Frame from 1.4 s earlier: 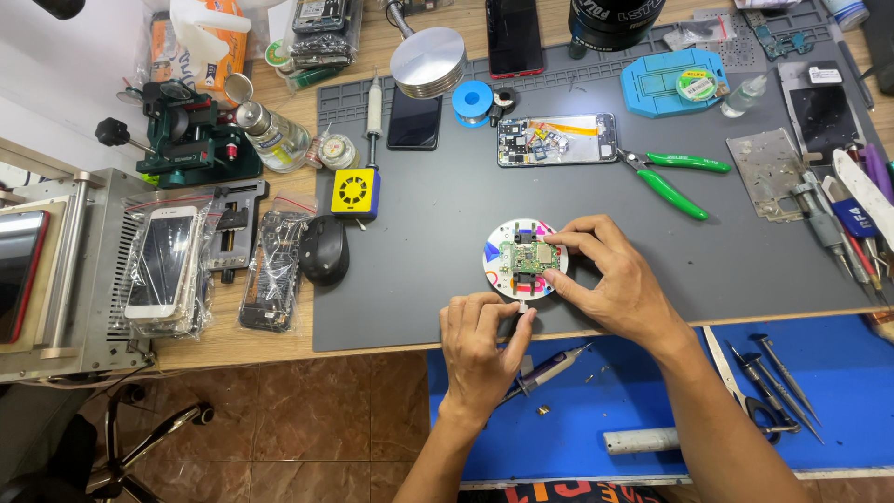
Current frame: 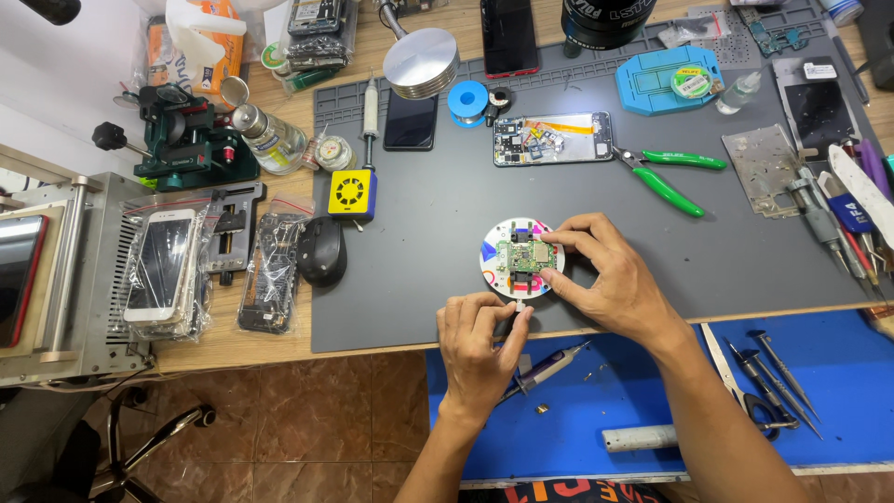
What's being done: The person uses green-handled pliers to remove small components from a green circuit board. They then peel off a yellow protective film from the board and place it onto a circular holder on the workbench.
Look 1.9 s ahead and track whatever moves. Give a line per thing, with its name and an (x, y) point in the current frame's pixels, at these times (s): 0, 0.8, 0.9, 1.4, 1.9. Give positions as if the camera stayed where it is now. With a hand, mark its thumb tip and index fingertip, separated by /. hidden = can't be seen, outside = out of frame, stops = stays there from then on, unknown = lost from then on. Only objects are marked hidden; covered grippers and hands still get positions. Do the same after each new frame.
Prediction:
left hand: (526, 307)/(513, 315) (543, 310)/(531, 319) (586, 330)/(574, 315) (530, 302)/(504, 220) (523, 307)/(494, 229)
right hand: (545, 272)/(544, 238) (557, 264)/(550, 226) (560, 264)/(552, 212) (554, 300)/(569, 288) (573, 259)/(568, 252)

